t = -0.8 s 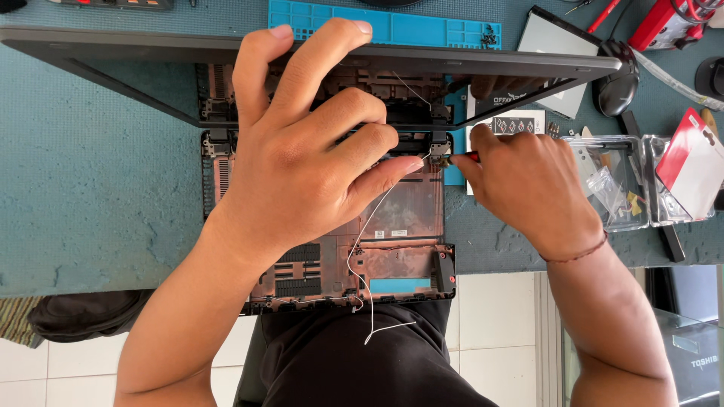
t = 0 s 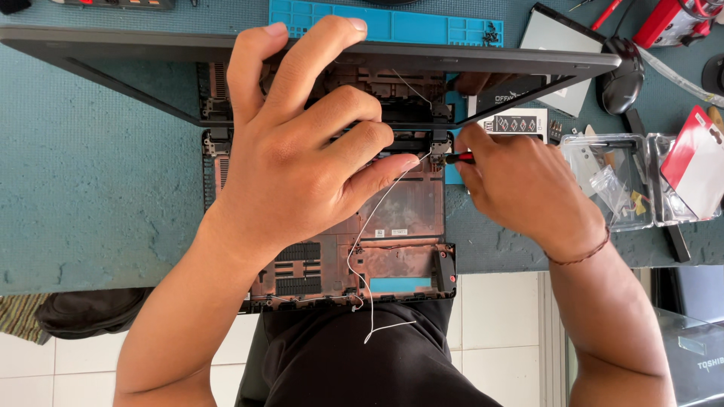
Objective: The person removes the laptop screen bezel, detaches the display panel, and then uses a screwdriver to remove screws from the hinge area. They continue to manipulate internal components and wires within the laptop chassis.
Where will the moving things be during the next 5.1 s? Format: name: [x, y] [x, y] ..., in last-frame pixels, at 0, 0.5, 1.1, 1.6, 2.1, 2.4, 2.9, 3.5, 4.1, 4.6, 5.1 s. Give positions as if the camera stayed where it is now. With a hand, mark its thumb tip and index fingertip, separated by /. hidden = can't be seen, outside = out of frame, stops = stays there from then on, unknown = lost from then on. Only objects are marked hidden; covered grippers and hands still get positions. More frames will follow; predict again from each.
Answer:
red and black screwdriver: [464, 157] [467, 159] [472, 158] [475, 146] [476, 145] [476, 142] [466, 146] [494, 165] [370, 161] [323, 142] [493, 166]
left hand: [420, 146]/[364, 153] [417, 147]/[362, 152] [418, 148]/[361, 154] [420, 150]/[359, 155] [422, 148]/[360, 154] [422, 149]/[361, 153] [418, 152]/[359, 158] [270, 72]/[222, 53] [263, 176]/[242, 158] [257, 147]/[236, 151] [247, 144]/[241, 134]
right hand: [461, 172]/[476, 149] [465, 170]/[492, 161] [471, 172]/[483, 156] [472, 157]/[484, 146] [471, 157]/[475, 147] [472, 156]/[478, 146] [454, 157]/[476, 152] [481, 162]/[485, 170] [385, 168]/[390, 160] [333, 161]/[343, 147] [498, 165]/[506, 167]

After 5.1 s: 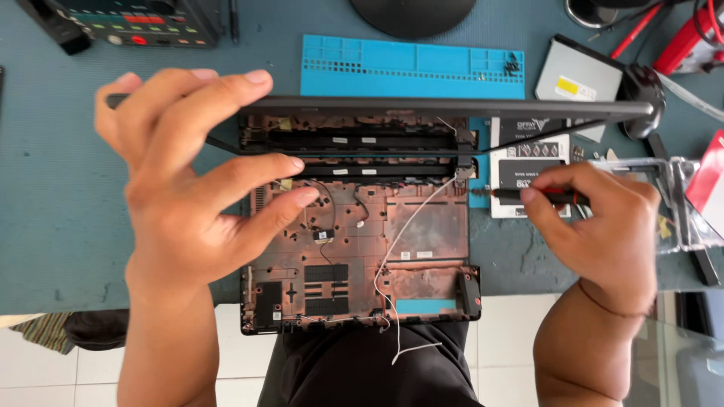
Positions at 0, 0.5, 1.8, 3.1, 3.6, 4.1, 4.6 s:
red and black screwdriver: [523, 196] [516, 178] [511, 184] [505, 180] [415, 201] [355, 176] [351, 172]
left hand: [310, 191]/[300, 177] [305, 184]/[295, 173] [304, 180]/[293, 174] [303, 186]/[290, 178] [321, 212]/[298, 192] [309, 195]/[296, 194] [303, 180]/[295, 185]
right hand: [528, 194]/[536, 197] [510, 177]/[513, 180] [500, 181]/[513, 184] [489, 181]/[516, 188] [438, 216]/[447, 211] [388, 187]/[385, 201] [386, 181]/[386, 198]

